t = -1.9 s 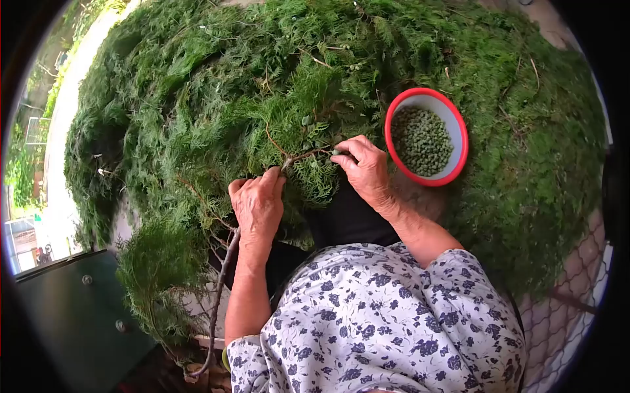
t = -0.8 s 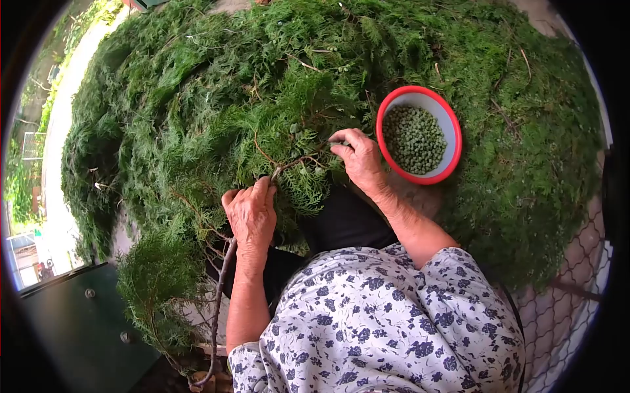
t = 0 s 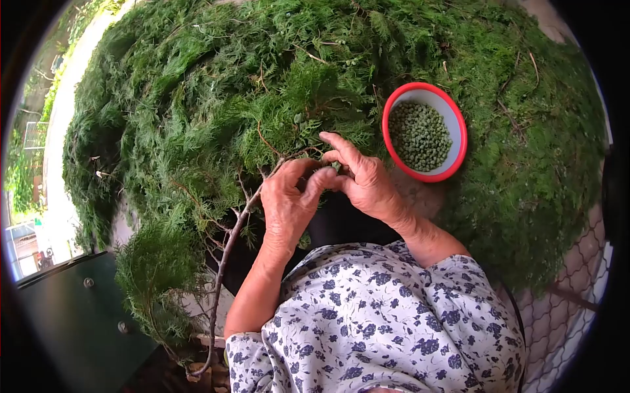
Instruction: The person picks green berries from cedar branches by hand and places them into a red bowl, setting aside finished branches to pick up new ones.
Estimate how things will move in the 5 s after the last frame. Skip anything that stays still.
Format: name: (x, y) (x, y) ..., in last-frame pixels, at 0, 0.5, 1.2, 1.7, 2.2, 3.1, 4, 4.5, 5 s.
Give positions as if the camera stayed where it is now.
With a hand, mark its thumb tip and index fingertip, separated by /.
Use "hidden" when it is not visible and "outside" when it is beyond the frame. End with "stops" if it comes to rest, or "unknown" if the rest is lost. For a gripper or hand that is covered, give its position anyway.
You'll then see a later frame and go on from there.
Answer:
long leafy cedar branch: (251, 201) (251, 199) (244, 201) (243, 201) (244, 197) (214, 136) (212, 152) (182, 152) (119, 191)
left hand: (327, 171)/(315, 165) (288, 189)/(278, 181) (271, 176)/(268, 166) (270, 174)/(268, 167) (275, 169)/(272, 163) (201, 145)/(206, 143) (226, 140)/(230, 140) (149, 152)/(155, 145) (102, 230)/(106, 194)
right hand: (329, 179)/(328, 132) (340, 165)/(337, 164) (331, 164)/(334, 155) (341, 144)/(337, 146) (313, 158)/(318, 146) (452, 120)/(441, 115) (251, 133)/(240, 118) (253, 101)/(242, 113) (152, 214)/(143, 208)

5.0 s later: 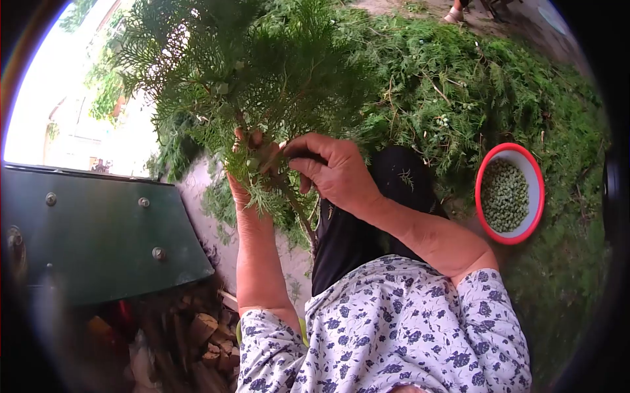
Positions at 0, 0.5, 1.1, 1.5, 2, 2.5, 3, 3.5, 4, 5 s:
long leafy cedar branch: (258, 133) (271, 144) (283, 134) (291, 130) (311, 129) (307, 123) (315, 121) (329, 129) (349, 187) (336, 191)
handful of green berries: hidden hidden hidden hidden hidden (371, 126) (378, 131) (384, 135) (389, 138) (380, 153)
left hand: (226, 157)/(241, 130) (259, 133)/(262, 131) (261, 134)/(271, 137) (282, 142)/(286, 139) (305, 143)/(301, 121) (304, 111)/(308, 111) (316, 113)/(319, 111) (327, 124)/(328, 113) (407, 194)/(400, 187) (371, 158)/(367, 155)
right hand: (294, 164)/(287, 156) (275, 170)/(268, 148) (347, 123)/(342, 129) (292, 99)/(295, 98) (348, 97)/(348, 97) (355, 98)/(348, 101) (337, 99)/(336, 98) (364, 118)/(365, 118) (395, 124)/(382, 123) (377, 140)/(373, 144)

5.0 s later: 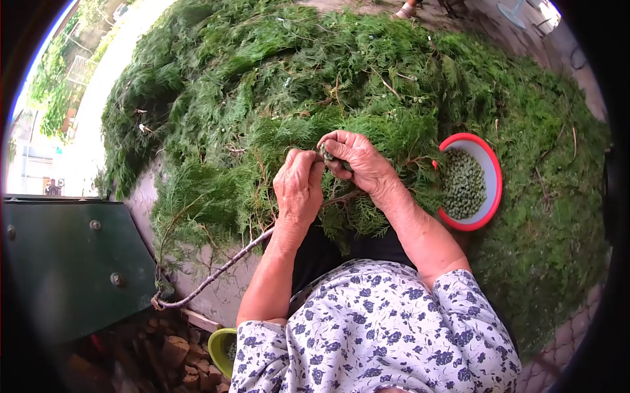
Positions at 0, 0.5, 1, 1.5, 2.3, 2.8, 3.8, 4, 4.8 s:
long leafy cedar branch: (285, 201) (285, 201) (304, 194) (319, 189) (318, 194) stops
handful of green berries: (331, 156) (332, 157) (364, 138) hidden hidden hidden hidden hidden hidden
handful of green berries: hidden hidden hidden hidden (388, 165) (409, 157) (381, 164) (378, 167) (402, 143)
left hand: (321, 163)/(316, 160) (322, 158)/(320, 155) (356, 187)/(349, 176) (362, 188)/(365, 181) (370, 186)/(366, 179) (370, 188)/(370, 180) stops
right hand: (327, 143)/(323, 147) (329, 141)/(325, 142) (370, 120)/(358, 117) (489, 162)/(489, 158) (387, 169)/(390, 161) (394, 158)/(393, 155) (384, 168)/(376, 155) (382, 172)/(374, 160) (399, 147)/(397, 139)

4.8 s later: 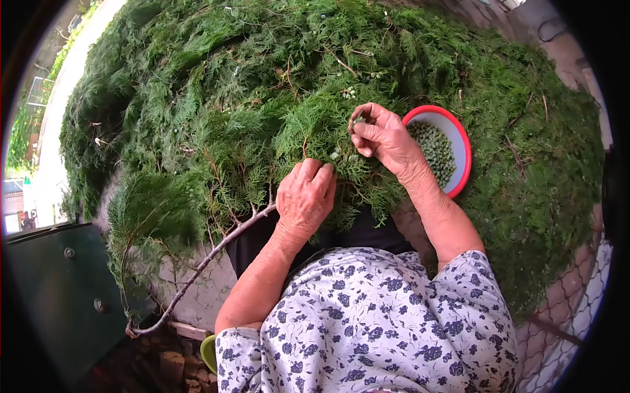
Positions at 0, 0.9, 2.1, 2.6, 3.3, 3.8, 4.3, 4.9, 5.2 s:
handful of green berries: (361, 121) (343, 151) (344, 154) (342, 155) (358, 135) (356, 149) (410, 125) hidden hidden
left hand: (332, 177)/(330, 169) (329, 168)/(319, 163) (320, 182)/(323, 178) (321, 182)/(323, 178) (326, 178)/(327, 167) (333, 167)/(328, 157) (310, 164)/(311, 157) (331, 182)/(334, 169) (329, 181)/(332, 170)
right hand: (359, 125)/(356, 116) (338, 158)/(337, 147) (344, 162)/(338, 149) (343, 166)/(332, 151) (350, 142)/(345, 136) (340, 163)/(349, 149) (410, 127)/(406, 116) (398, 153)/(393, 145) (359, 161)/(348, 148)

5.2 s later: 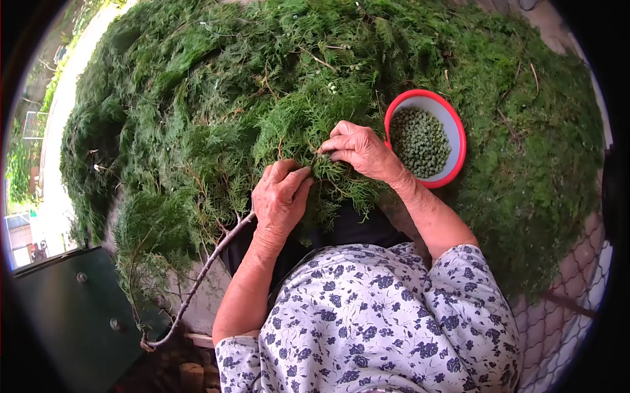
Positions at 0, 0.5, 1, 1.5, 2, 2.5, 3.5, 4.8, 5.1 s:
handful of green berries: hidden hidden hidden hidden (343, 149) hidden hidden (353, 168) (343, 163)
left hand: (307, 181)/(306, 169) (308, 181)/(308, 170) (319, 168)/(309, 159) (318, 168)/(310, 157) (308, 162)/(301, 158) stops
right hand: (335, 157)/(321, 146) (321, 146)/(323, 141) (342, 167)/(330, 151) (338, 163)/(331, 152) (346, 146)/(337, 146) (324, 166)/(322, 157) (333, 176)/(329, 164) (339, 179)/(339, 176) (334, 172)/(332, 160)

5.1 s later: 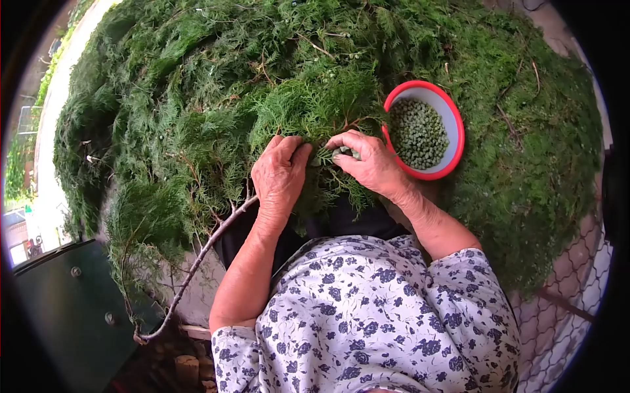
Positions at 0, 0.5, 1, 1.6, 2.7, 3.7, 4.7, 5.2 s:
long leafy cedar branch: (256, 183) (256, 183) (255, 180) (257, 181) (87, 243) (120, 232) (135, 207) (157, 185)
handful of green berries: (344, 151) (330, 165) hidden hidden hidden hidden hidden hidden
left hand: (307, 147)/(299, 144) (307, 147)/(299, 146) (304, 151)/(299, 145) (292, 186)/(292, 144) (47, 262)/(50, 261) (33, 194)/(40, 192) (51, 162)/(58, 170) (79, 156)/(84, 163)
right hand: (334, 160)/(331, 147) (322, 176)/(325, 161) (440, 129)/(449, 115) (368, 147)/(363, 132) (148, 217)/(125, 211) (171, 226)/(164, 214) (177, 229)/(177, 223) (210, 219)/(205, 218)

